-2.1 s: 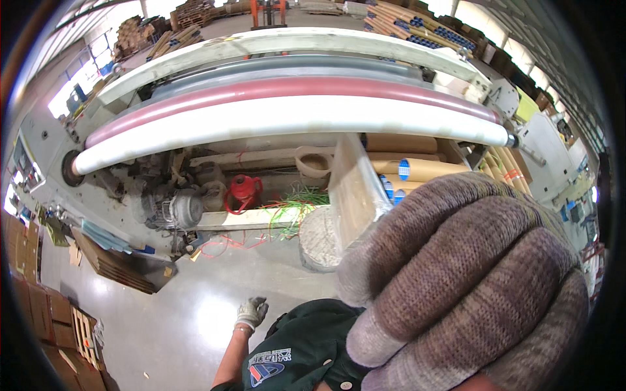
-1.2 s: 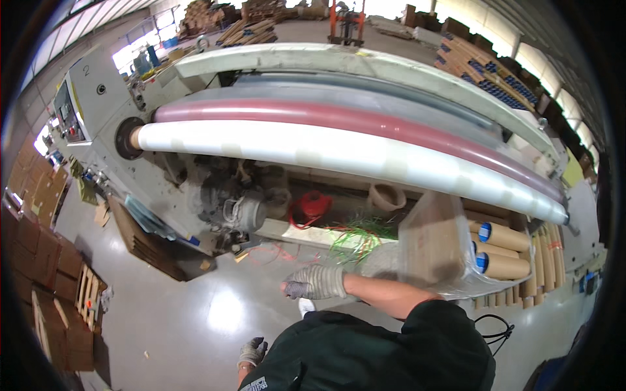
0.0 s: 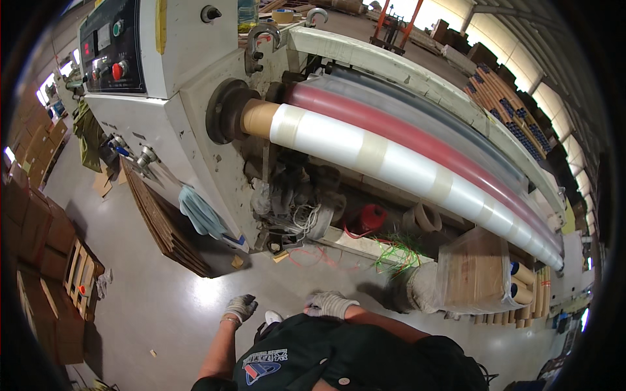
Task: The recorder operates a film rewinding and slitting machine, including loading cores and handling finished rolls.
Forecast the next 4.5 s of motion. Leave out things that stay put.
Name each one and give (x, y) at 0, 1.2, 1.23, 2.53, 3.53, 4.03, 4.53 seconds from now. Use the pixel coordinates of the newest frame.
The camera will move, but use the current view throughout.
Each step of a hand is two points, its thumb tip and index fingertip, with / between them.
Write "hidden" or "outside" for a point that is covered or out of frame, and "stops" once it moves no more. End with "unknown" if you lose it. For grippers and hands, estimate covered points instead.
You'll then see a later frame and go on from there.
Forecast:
blue valve lever: (122, 151) (122, 151) (122, 151) (122, 151) (122, 151) (122, 151) (107, 151)
left hand: (256, 304)/(253, 299) (229, 256)/(230, 252) (226, 256)/(227, 252) (234, 262)/(235, 258) (224, 247)/(226, 245) (128, 173)/(131, 166) (110, 152)/(110, 143)
right hand: (305, 313)/(308, 308) (262, 265)/(268, 267) (259, 265)/(265, 266) (270, 265)/(275, 267) (260, 259)/(267, 260) (186, 212)/(192, 209) (118, 174)/(116, 155)

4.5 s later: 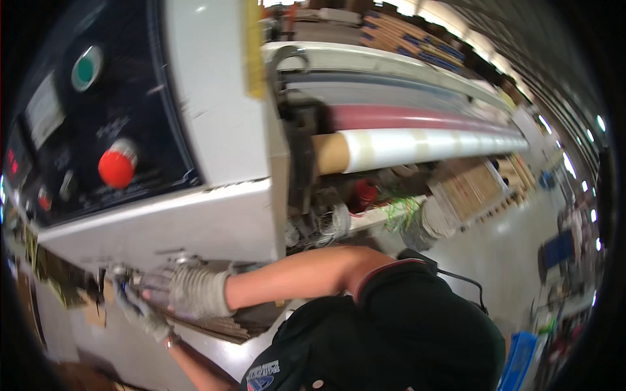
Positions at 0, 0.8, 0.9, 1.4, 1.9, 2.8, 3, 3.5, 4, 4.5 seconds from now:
white plastic film roll on cardboard core: (457, 144) (457, 144) (457, 144) (457, 144) (457, 144) (468, 128) (471, 128) (481, 140) (486, 169) (503, 143)
yellow-handled knife: hidden hidden hidden hidden (444, 71) (392, 116) (442, 122) (497, 134) (519, 140) (488, 98)
left hand: (127, 288)/(116, 276) (127, 281)/(123, 273) (128, 283)/(121, 275) (89, 271)/(98, 271) (355, 218)/(342, 205) (397, 162)/(375, 155) (398, 156)/(380, 153) (427, 163)/(404, 162) (484, 142)/(459, 143) (463, 148)/(448, 140)
right hand: (172, 310)/(149, 289) (144, 293)/(146, 283) (147, 294)/(148, 285) (231, 297)/(215, 281) (443, 73)/(447, 72) (381, 124)/(372, 124) (352, 134)/(345, 135) (443, 135)/(440, 136) (518, 146)/(515, 144) (483, 98)/(479, 95)

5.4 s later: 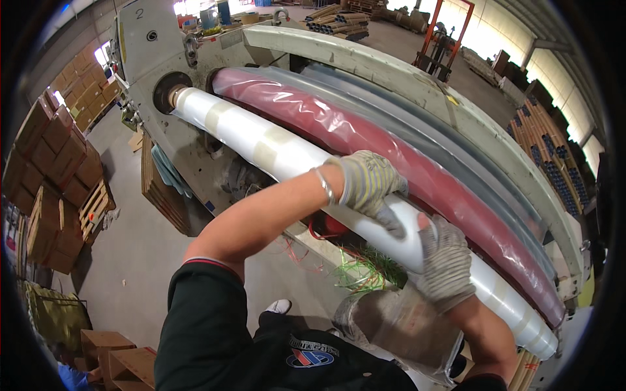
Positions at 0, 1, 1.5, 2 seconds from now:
white plastic film roll on cardboard core: (383, 221) (537, 348) (553, 354) hidden
left hand: (375, 232)/(387, 200) (490, 298)/(488, 277) (537, 333)/(529, 311) (550, 353)/(554, 350)
right hand: (413, 267)/(426, 216) (551, 337)/(549, 336) unknown

